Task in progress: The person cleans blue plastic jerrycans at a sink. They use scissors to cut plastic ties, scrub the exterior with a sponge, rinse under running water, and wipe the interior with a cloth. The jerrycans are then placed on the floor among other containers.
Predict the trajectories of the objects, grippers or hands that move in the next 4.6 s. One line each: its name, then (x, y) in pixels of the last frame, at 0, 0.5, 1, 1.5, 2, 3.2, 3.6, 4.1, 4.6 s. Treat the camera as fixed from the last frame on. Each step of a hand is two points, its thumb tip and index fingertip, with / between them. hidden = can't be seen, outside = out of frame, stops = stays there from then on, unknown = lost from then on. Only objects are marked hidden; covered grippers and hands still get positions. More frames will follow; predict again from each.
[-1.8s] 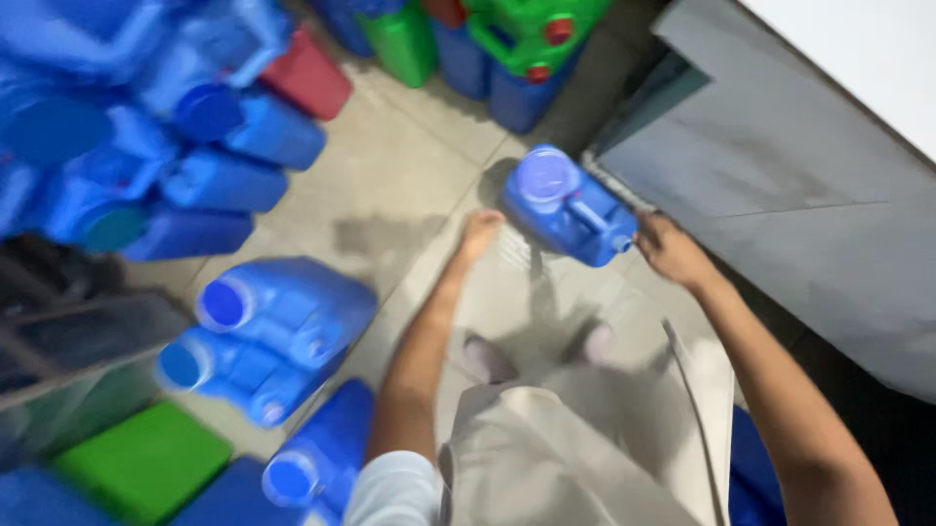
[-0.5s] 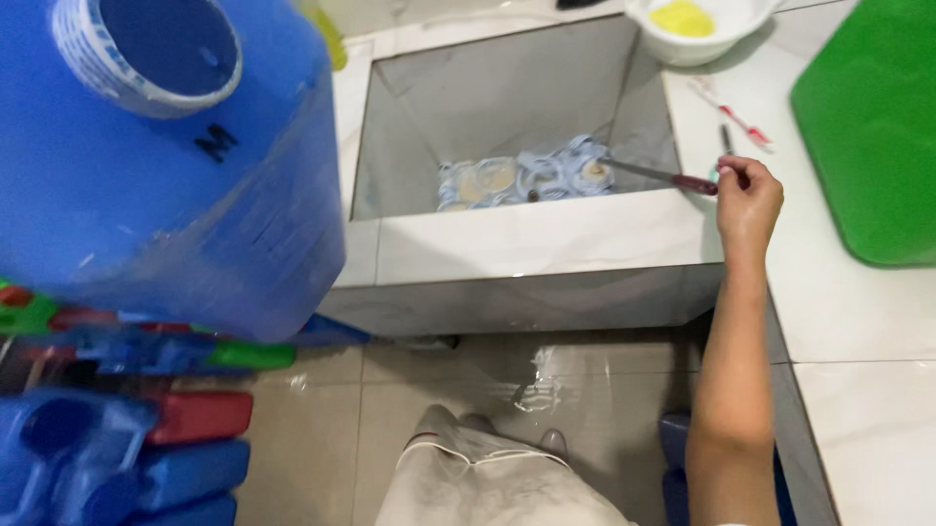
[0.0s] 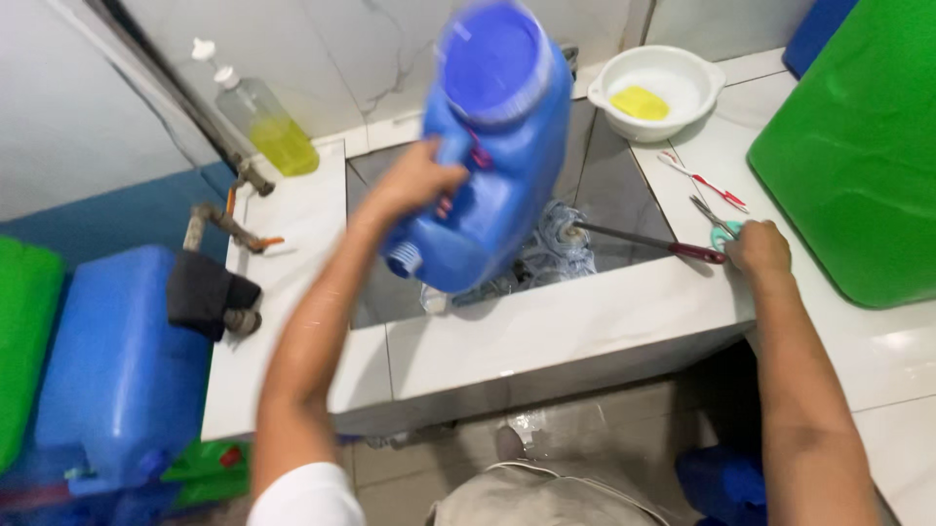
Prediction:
blue plastic jerrycan: (483, 158) (549, 241) (561, 248) (547, 248) (547, 247) (538, 230) (532, 225) (501, 218) (471, 237)
round dark blue screw cap: (493, 61) (625, 220) (635, 235) (620, 239) (620, 244) (602, 212) (594, 203) (501, 154) (410, 181)
teal-handled scissors: (721, 226) (645, 219) (654, 227) (633, 209) (592, 210) (580, 159) (602, 150) (648, 184) (706, 140)
long pale plastic seal strip: (497, 114) (588, 230) (601, 248) (587, 252) (589, 264) (571, 234) (568, 230) (564, 208) (660, 234)
small clear plastic spout seal: (404, 260) (454, 267) (487, 271) (473, 272) (469, 274) (459, 255) (451, 253) (444, 270) (437, 286)
left hand: (464, 173)/(460, 164) (560, 258)/(557, 238) (573, 258)/(567, 252) (557, 259)/(553, 251) (549, 261)/(548, 254) (537, 238)/(530, 235) (530, 229)/(522, 225) (485, 205)/(473, 204) (438, 211)/(437, 226)
right hand: (719, 244)/(737, 236) (642, 216)/(638, 240) (665, 207)/(650, 247) (617, 196)/(624, 225) (612, 212)/(609, 195) (587, 167)/(593, 156) (597, 156)/(608, 144) (644, 178)/(644, 164) (705, 148)/(706, 135)

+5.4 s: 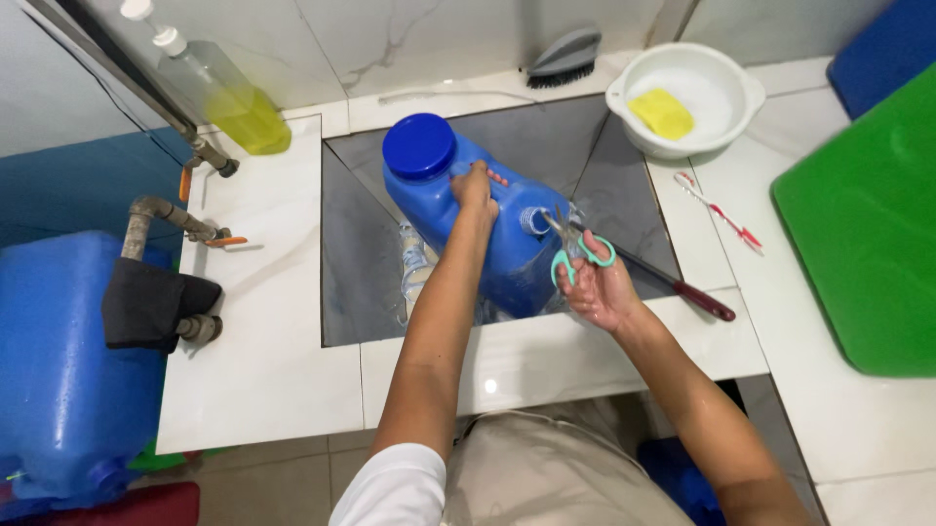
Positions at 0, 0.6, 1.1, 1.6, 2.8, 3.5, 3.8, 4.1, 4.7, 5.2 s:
round dark blue screw cap: (418, 146) (430, 144) (435, 144) (441, 144) (422, 148) (406, 166) (432, 154) (416, 152) (455, 131) (501, 147)
teal-handled scissors: (573, 245) (566, 221) (550, 217) (589, 216) (569, 230) (553, 238) (586, 146) (643, 186) (638, 185) (725, 235)
small clear plastic spout seal: (535, 221) (539, 239) (537, 254) (538, 256) (536, 230) (547, 205) (546, 150) hidden hidden hidden
left hand: (485, 145)/(483, 148) (495, 158)/(494, 162) (500, 171)/(499, 176) (502, 175)/(501, 178) (489, 156)/(486, 159) (465, 147)/(470, 154) (499, 144)/(499, 154) (478, 155)/(479, 160) (492, 183)/(495, 186) (477, 218)/(477, 210)
right hand: (591, 231)/(566, 272) (559, 237)/(565, 221) (546, 235)/(553, 227) (580, 225)/(587, 212) (560, 242)/(560, 227) (547, 257)/(541, 241) (558, 184)/(563, 170) (627, 201)/(635, 207) (612, 190)/(618, 191) (720, 235)/(720, 237)

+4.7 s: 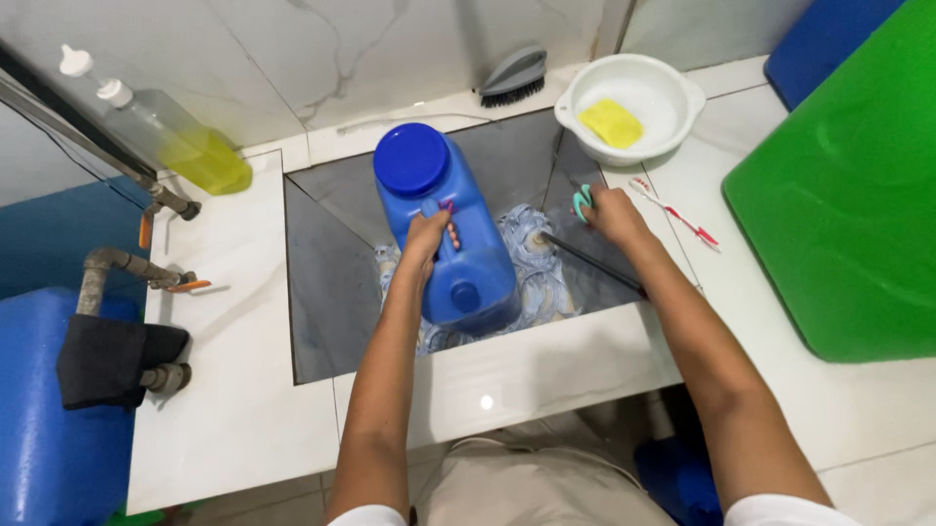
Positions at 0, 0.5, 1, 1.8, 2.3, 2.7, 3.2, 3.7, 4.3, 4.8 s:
blue plastic jerrycan: (446, 237) (457, 243) (445, 245) (448, 258) (449, 257) (430, 254) (403, 283) (406, 286) (424, 265) (440, 254)
round dark blue screw cap: (411, 158) (459, 168) (467, 178) (488, 191) (461, 196) (384, 190) (327, 232) (326, 235) (424, 240) (398, 309)
teal-handled scissors: (582, 200) (675, 238) (658, 237) stops
yellow sponge: (610, 123) (610, 123) (595, 129) (518, 136) (467, 140) (467, 206) (467, 270) (482, 256) (469, 191) (481, 196)
left hand: (453, 204)/(455, 207) (442, 239)/(442, 231) (437, 240)/(422, 219) (443, 251)/(421, 241) (435, 247)/(412, 245) (387, 242)/(372, 258) (343, 267)/(331, 290) (336, 270)/(339, 294) (381, 264)/(372, 269) (404, 234)/(371, 198)
right hand: (570, 201)/(576, 201) (678, 235)/(679, 236) (596, 154)/(597, 139) (432, 187)/(432, 175) (468, 159)/(473, 161) (411, 293)/(403, 282) (460, 285)/(453, 270) (464, 254)/(463, 268) (480, 202)/(473, 205) (473, 200)/(473, 184)

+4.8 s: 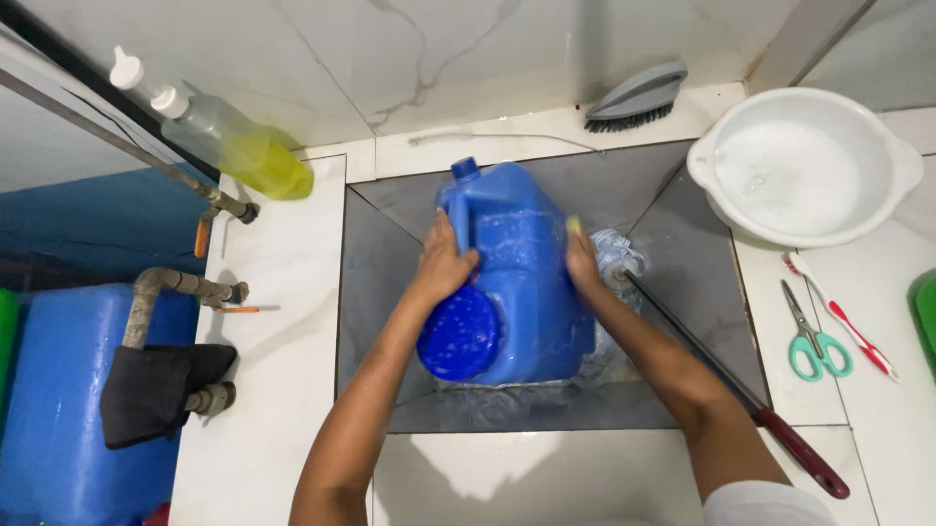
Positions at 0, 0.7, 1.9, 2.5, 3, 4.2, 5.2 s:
blue plastic jerrycan: (512, 278) (511, 293) (504, 284) (521, 272) (520, 285) (511, 274) (529, 262)
round dark blue screw cap: (458, 333) (426, 357) (449, 344) (556, 236) (570, 177) (506, 174) (588, 197)
yellow sponge: (573, 226) (546, 186) (538, 228) (742, 127) (763, 165) stops
left hand: (475, 250)/(444, 205) (483, 275)/(474, 238) (460, 237)/(439, 218) (500, 201)/(476, 187) (477, 214)/(475, 202) (499, 249)/(475, 232) (519, 194)/(508, 159)
right hand: (558, 218)/(561, 197) (530, 182)/(529, 185) (525, 256)/(527, 239) (731, 149)/(734, 126) (510, 173)/(525, 137) (446, 108)/(446, 120) (452, 117)/(447, 128)

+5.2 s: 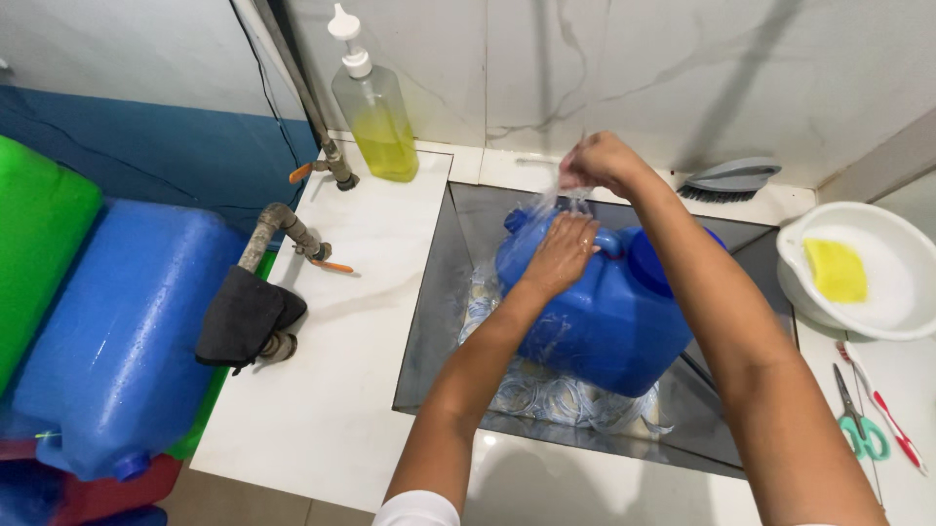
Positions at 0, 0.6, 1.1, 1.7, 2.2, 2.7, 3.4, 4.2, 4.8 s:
blue plastic jerrycan: (600, 304) (566, 294) (540, 315) (588, 316) (612, 318) (584, 316) (576, 328) (555, 319) (547, 312)
round dark blue screw cap: (673, 260) (609, 220) (515, 230) (660, 289) (700, 290) (636, 309) (541, 177) (532, 159) (393, 283)
left hand: (607, 241)/(605, 208) (548, 245)/(549, 223) (501, 282)/(489, 283) (579, 289)/(573, 270) (614, 278)/(615, 266) (571, 269)/(585, 255) (565, 305)/(571, 292) (549, 258)/(528, 241) (535, 259)/(520, 246)
right hand: (563, 160)/(554, 167) (571, 174)/(562, 187) (550, 165)/(546, 177) (608, 286)/(605, 270) (631, 278)/(645, 272) (646, 365)/(582, 311) (563, 146)/(562, 123) (523, 160)/(511, 161) (460, 196)/(451, 200)

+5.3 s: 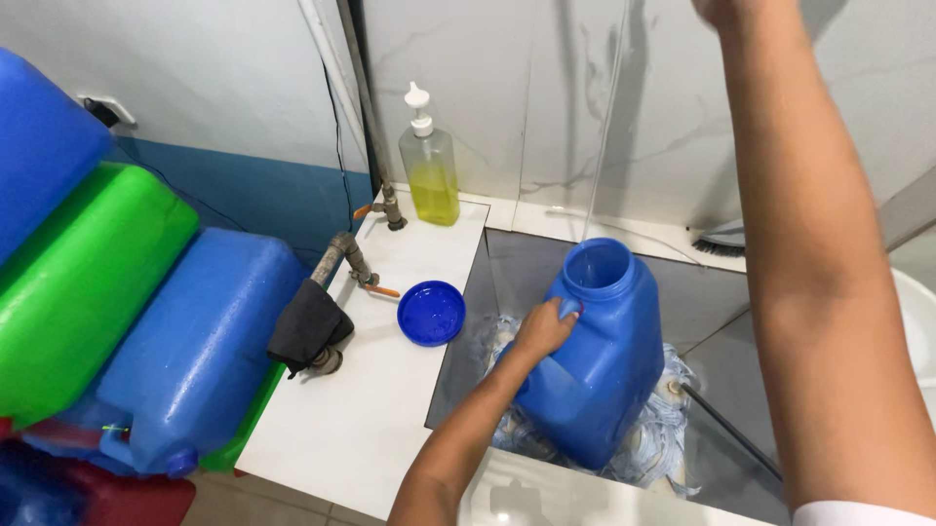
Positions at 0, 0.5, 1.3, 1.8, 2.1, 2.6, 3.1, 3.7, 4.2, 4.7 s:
blue plastic jerrycan: (588, 355) (587, 355) (595, 356) (597, 352) (630, 363) (592, 370) (568, 355) (617, 367) (643, 415) (653, 406)
yellow sponge: (847, 324) (847, 324) (847, 324) (847, 324) (847, 324) (822, 316) (809, 315) (673, 349) (726, 469) (759, 456)
left hand: (581, 310)/(565, 302) (569, 318)/(554, 309) (620, 319)/(609, 306) (584, 324)/(573, 306) (624, 357)/(620, 343) (540, 359)/(534, 342) (498, 313)/(483, 310) (610, 352)/(604, 342) (628, 401)/(626, 394) (645, 438)/(644, 438)

